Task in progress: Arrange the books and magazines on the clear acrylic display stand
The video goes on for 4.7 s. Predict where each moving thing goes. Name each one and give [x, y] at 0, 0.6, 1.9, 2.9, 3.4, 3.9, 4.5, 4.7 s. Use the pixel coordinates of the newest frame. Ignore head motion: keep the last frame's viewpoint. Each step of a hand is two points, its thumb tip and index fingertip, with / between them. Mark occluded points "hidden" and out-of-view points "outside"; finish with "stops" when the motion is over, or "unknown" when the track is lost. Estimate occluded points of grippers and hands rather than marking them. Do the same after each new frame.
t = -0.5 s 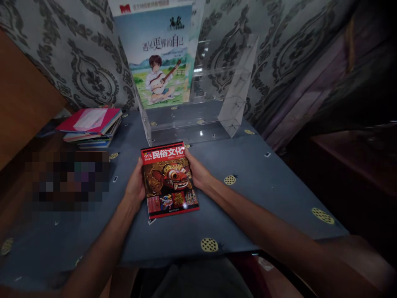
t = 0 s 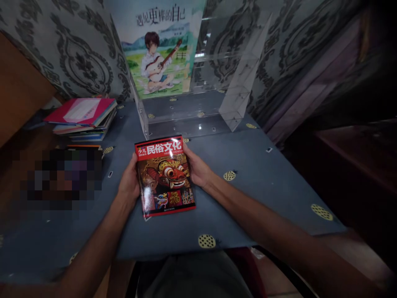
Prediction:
red book with mask cover: [164, 176] [163, 176] [162, 177] [155, 173] [158, 170] [159, 169] [159, 171] [159, 173]
left hand: [137, 153]/[148, 149] [135, 150]/[146, 148] [134, 151]/[146, 149] [118, 147]/[137, 146] [157, 175]/[155, 167] [158, 178]/[154, 165] [113, 41]/[126, 60] outside
right hand: [177, 142]/[163, 147] [178, 141]/[164, 146] [176, 143]/[161, 150] [167, 155]/[160, 155] [168, 175]/[162, 169] [168, 181]/[161, 170] [172, 183]/[162, 176] [174, 183]/[168, 180]

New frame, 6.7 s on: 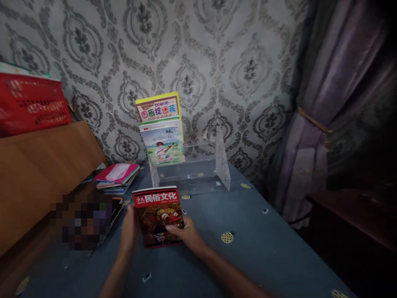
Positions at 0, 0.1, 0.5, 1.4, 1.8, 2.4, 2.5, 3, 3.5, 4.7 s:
red book with mask cover: [159, 217] [158, 217] [160, 215] [163, 217] [163, 217] [157, 217] [158, 217] [158, 217] [158, 217] [165, 224]
left hand: [129, 201]/[144, 201] [135, 205]/[149, 205] [140, 204]/[152, 202] [149, 145]/[148, 146] [149, 145]/[146, 140] [148, 149]/[148, 137] [147, 150]/[147, 137] [149, 151]/[147, 138] [147, 152]/[145, 139] [153, 200]/[155, 204]
right hand: [165, 227]/[163, 222] [165, 227]/[164, 225] [164, 223]/[163, 219] [171, 216]/[169, 215] [171, 215]/[170, 214] [170, 209]/[178, 206] [174, 192]/[183, 187] [171, 150]/[181, 139] [174, 152]/[182, 141] [174, 202]/[179, 193]

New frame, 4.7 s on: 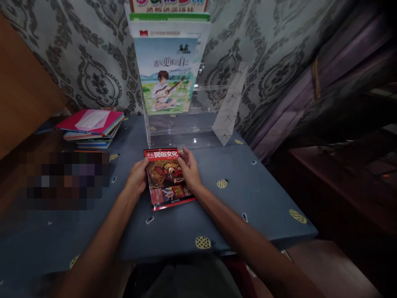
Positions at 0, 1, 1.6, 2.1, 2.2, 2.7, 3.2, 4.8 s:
red book with mask cover: [169, 177] [167, 161] [152, 156] [142, 148] [138, 139] [155, 128] [172, 80] [168, 101]
right hand: [176, 156]/[179, 147] [183, 152]/[173, 158] [180, 126]/[177, 119] [180, 127]/[176, 117] [180, 123]/[176, 117] [176, 119]/[169, 120] [193, 91]/[184, 88] [183, 104]/[177, 101]

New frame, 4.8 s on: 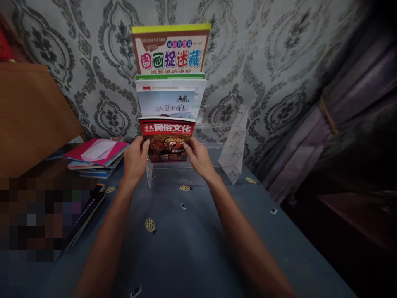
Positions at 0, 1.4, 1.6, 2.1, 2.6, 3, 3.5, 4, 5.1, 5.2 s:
red book with mask cover: [167, 142] [171, 143] [171, 143] [169, 145] [170, 152] stops
dark blue book with black back cover: [62, 217] [62, 217] [62, 217] [59, 212] [61, 227] [88, 240] [147, 246] [158, 244] [157, 239] [156, 237]
left hand: [147, 142]/[147, 150] [149, 147]/[148, 142] [147, 150]/[145, 144] [100, 211]/[82, 196] [89, 227]/[83, 211] [102, 241]/[106, 221] [184, 257]/[174, 234] [148, 214]/[148, 201] [142, 216]/[144, 212] [142, 216]/[144, 212]
right hand: [182, 144]/[177, 140] [181, 151]/[182, 149] [180, 151]/[181, 148] [178, 149]/[178, 147] [165, 157]/[165, 154] [141, 192]/[138, 191] [159, 221]/[153, 210] [170, 216]/[162, 209] [178, 222]/[180, 202] [179, 222]/[181, 201]

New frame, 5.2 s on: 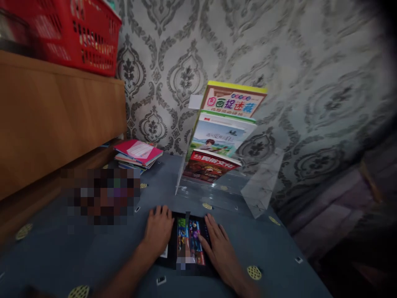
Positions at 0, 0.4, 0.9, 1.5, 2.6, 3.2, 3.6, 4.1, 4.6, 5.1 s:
dark blue book with black back cover: [184, 240] [185, 242] [182, 243] [187, 246] [191, 242] [218, 256] [201, 249] [197, 245] [193, 248] [191, 247]
left hand: [169, 217]/[169, 215] [192, 237]/[192, 221] [174, 229]/[170, 213] [171, 229]/[169, 213] [162, 228]/[172, 218] [207, 206]/[208, 200] [208, 260]/[206, 236] [196, 236]/[192, 218] [179, 233]/[176, 219] [196, 271]/[184, 229]
right hand: [199, 236]/[202, 217] [199, 237]/[201, 217] [196, 234]/[201, 218] [205, 261]/[204, 241] [195, 279]/[187, 256] [205, 243]/[201, 228] [213, 229]/[203, 221] [209, 230]/[200, 220] [205, 259]/[197, 243] [205, 270]/[199, 245]

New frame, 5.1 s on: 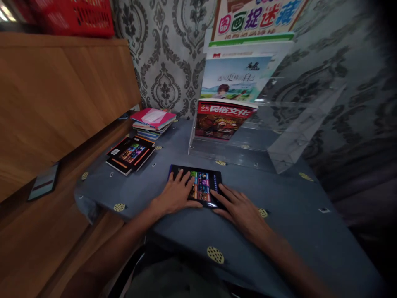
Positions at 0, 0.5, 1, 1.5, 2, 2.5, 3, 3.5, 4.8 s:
dark blue book with black back cover: [196, 186] [192, 185] [204, 178] [192, 179] [193, 194] [191, 194] stops
left hand: [202, 204]/[194, 178] [198, 202]/[199, 192] [183, 176]/[176, 188] [175, 159]/[176, 166] [203, 184]/[206, 171] [177, 184]/[172, 165] [178, 185]/[172, 165] [207, 206]/[213, 193] [174, 178]/[170, 169]
right hand: [212, 206]/[208, 190] [214, 206]/[210, 194] [218, 183]/[217, 183] [209, 179]/[204, 185] [200, 187]/[204, 195] [201, 182]/[199, 178] [197, 175]/[191, 167] [203, 169]/[196, 162] [203, 207]/[201, 190]

